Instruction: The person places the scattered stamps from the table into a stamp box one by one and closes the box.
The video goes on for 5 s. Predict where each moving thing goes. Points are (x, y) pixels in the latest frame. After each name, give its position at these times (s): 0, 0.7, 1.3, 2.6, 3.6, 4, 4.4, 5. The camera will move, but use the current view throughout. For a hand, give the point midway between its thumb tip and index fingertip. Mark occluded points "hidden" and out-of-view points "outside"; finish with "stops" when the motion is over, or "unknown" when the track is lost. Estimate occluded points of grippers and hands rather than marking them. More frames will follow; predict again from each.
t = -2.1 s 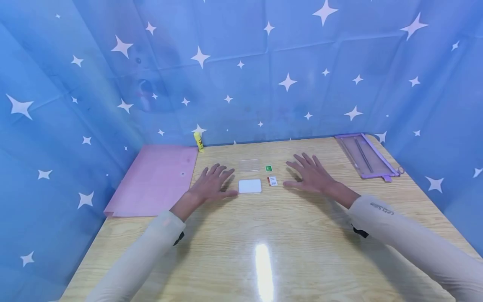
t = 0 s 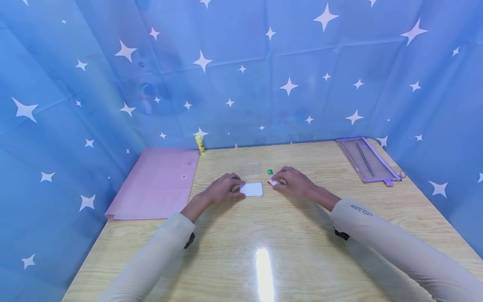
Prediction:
white and red stamp: (273, 182) (274, 183) (270, 182) (248, 189) stops
right hand: (279, 183) (280, 183) (277, 179) (256, 187) (253, 188) (253, 186) (260, 180) (271, 172)

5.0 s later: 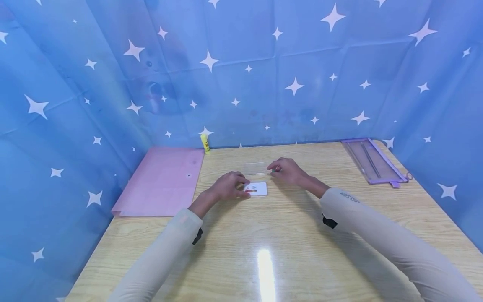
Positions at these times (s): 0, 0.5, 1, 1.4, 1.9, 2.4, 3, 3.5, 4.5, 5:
green stamp: (273, 170) (273, 170) (274, 171) (274, 172) (276, 172) (276, 172) (275, 172) (275, 173) (276, 179) (275, 181)

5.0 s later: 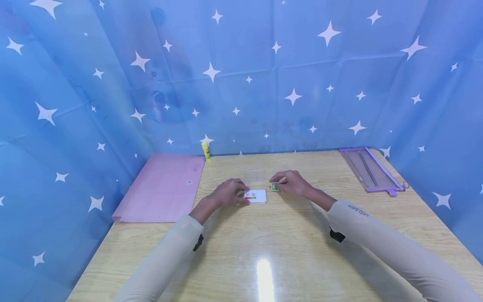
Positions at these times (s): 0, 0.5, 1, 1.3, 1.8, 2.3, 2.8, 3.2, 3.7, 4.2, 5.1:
green stamp: (274, 187) (267, 190) (262, 192) (262, 194) stops
left hand: (255, 196) (255, 196) (255, 196) (255, 196) (255, 196) (255, 196) (255, 196) (255, 195) (250, 185) (249, 179) (253, 179)
right hand: (279, 184) (272, 187) (268, 190) (266, 191) (266, 194) (267, 195) (267, 193) (267, 190) (272, 183) (273, 176) (267, 178)

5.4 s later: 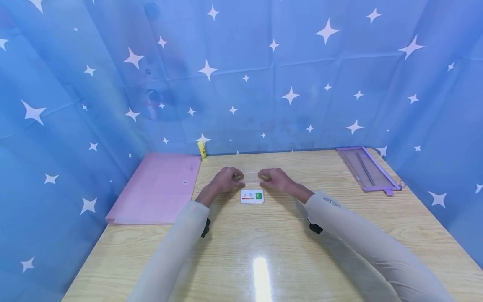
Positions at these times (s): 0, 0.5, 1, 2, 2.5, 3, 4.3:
clear plastic box lid: (251, 178) (252, 180) (252, 183) (252, 194) stops
left hand: (251, 181) (250, 181) (250, 183) (249, 195) (249, 198) stops
right hand: (265, 180) (266, 181) (267, 183) (267, 194) (267, 197) stops

